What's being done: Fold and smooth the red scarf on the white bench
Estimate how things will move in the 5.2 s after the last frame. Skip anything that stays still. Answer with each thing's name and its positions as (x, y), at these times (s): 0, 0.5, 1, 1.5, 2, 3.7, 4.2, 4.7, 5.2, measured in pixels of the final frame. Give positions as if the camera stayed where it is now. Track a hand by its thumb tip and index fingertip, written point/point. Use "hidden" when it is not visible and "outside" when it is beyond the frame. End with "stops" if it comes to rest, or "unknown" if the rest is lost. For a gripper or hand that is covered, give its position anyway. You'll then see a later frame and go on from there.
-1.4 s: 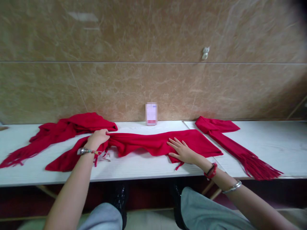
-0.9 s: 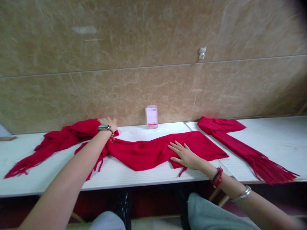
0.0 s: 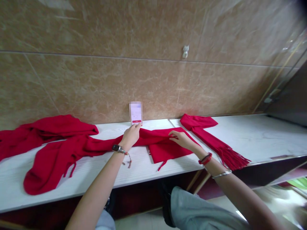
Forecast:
red fringed scarf: (120, 142) (122, 143) (129, 147) (130, 144) (130, 146) (133, 160) (134, 153) (127, 155) (119, 148)
left hand: (139, 130)/(143, 126) (150, 136)/(153, 136) (162, 141)/(166, 140) (157, 137)/(163, 136) (148, 143)/(155, 142) (155, 137)/(151, 136) (150, 132)/(150, 135) (150, 141)/(148, 133) (144, 138)/(151, 132)
right hand: (170, 139)/(168, 137) (174, 139)/(173, 139) (177, 140)/(174, 139) (192, 139)/(189, 140) (202, 142)/(196, 143) (195, 131)/(192, 129) (185, 137)/(184, 135) (186, 136)/(183, 132) (173, 153)/(166, 142)

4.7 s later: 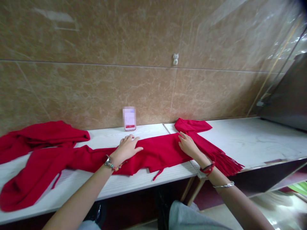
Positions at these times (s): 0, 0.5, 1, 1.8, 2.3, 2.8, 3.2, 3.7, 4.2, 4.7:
red fringed scarf: (118, 163) (108, 156) (111, 155) (107, 155) (106, 156) (110, 159) (114, 162) (116, 162) (117, 159) (111, 158)
left hand: (141, 148)/(140, 139) (134, 144)/(142, 138) (141, 156)/(142, 157) (143, 149)/(145, 148) (145, 152)/(145, 148) (147, 147)/(153, 148) (156, 153)/(160, 149) (156, 164)/(159, 164) (145, 153)/(150, 153) (137, 148)/(141, 150)
right hand: (179, 141)/(176, 137) (164, 160)/(157, 148) (168, 158)/(156, 151) (168, 148)/(161, 139) (168, 145)/(166, 146) (172, 144)/(169, 144) (174, 145)/(172, 147) (184, 156)/(181, 160) (190, 152)/(185, 152) (190, 155)/(184, 155)

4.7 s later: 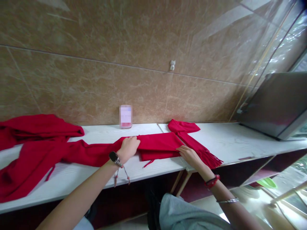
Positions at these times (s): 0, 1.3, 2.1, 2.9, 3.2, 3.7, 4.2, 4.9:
red fringed scarf: (108, 152) (108, 148) (123, 149) (121, 147) (121, 146) (121, 146) (118, 143) (118, 145)
left hand: (134, 143)/(137, 145) (131, 157)/(129, 152) (139, 137)/(137, 137) (155, 156)/(155, 145) (151, 161)/(152, 149) (137, 154)/(144, 151) (140, 159)/(142, 154) (151, 158)/(146, 144)
right hand: (180, 151)/(175, 151) (180, 152)/(174, 149) (180, 153)/(174, 149) (182, 152)/(173, 147) (183, 153)/(174, 148) (181, 153)/(173, 148) (181, 153)/(173, 149) (157, 143)/(155, 137)

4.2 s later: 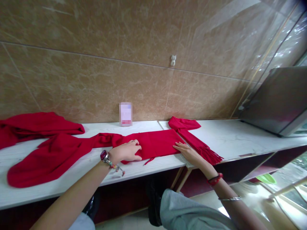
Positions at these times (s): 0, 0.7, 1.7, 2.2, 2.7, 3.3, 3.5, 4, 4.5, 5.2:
red fringed scarf: (119, 141) (119, 143) (120, 141) (120, 142) (120, 142) (114, 143) (112, 143) (103, 150) (107, 151) (111, 157)
left hand: (141, 156)/(142, 151) (152, 155)/(147, 142) (150, 142)/(145, 135) (154, 146)/(152, 137) (154, 147)/(152, 138) (107, 145)/(107, 135) unknown
right hand: (181, 150)/(173, 147) (158, 140)/(156, 135) (170, 133)/(170, 130) (162, 144)/(159, 138) (167, 138)/(168, 131) (141, 144)/(140, 139) (146, 145)/(143, 142) (148, 142)/(147, 137) (134, 138)/(133, 133) (146, 140)/(140, 140)

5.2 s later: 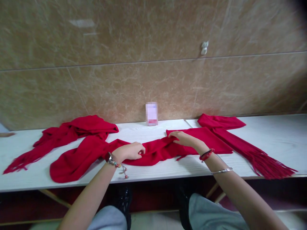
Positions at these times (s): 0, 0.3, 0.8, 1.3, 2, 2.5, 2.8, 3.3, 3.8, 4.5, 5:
red fringed scarf: (143, 154) (141, 149) (142, 143) (138, 140) (136, 137) (138, 141) stops
left hand: (140, 155)/(142, 158) (141, 135)/(141, 137) (136, 128)/(138, 126) (155, 150)/(164, 148) (156, 140)/(161, 138) (168, 141)/(171, 142) (166, 142)/(170, 143) (170, 144)/(173, 146) (169, 145)/(172, 148) (171, 134)/(172, 137) (163, 146)/(177, 148)
right hand: (175, 139)/(169, 139) (172, 133)/(170, 134) (170, 130)/(168, 125) (181, 145)/(176, 141) (183, 147)/(178, 139) (188, 146)/(184, 141) (192, 143)/(191, 144) (199, 145)/(196, 146) (201, 144)/(197, 147) (204, 148)/(195, 146) (205, 148)/(191, 146)

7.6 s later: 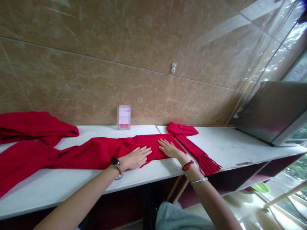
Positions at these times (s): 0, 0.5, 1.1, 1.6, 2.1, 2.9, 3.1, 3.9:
left hand: (146, 158)/(152, 152) (145, 160)/(151, 153) (147, 164)/(151, 153) (145, 158)/(146, 150) (143, 149)/(145, 148) (145, 144)/(143, 138) (145, 144)/(143, 138) unknown
right hand: (161, 149)/(157, 145) (142, 137)/(140, 136) (142, 136)/(141, 137) (146, 143)/(142, 138) (163, 137)/(161, 133) (156, 140)/(154, 134) (153, 146)/(150, 140) (159, 149)/(156, 143)

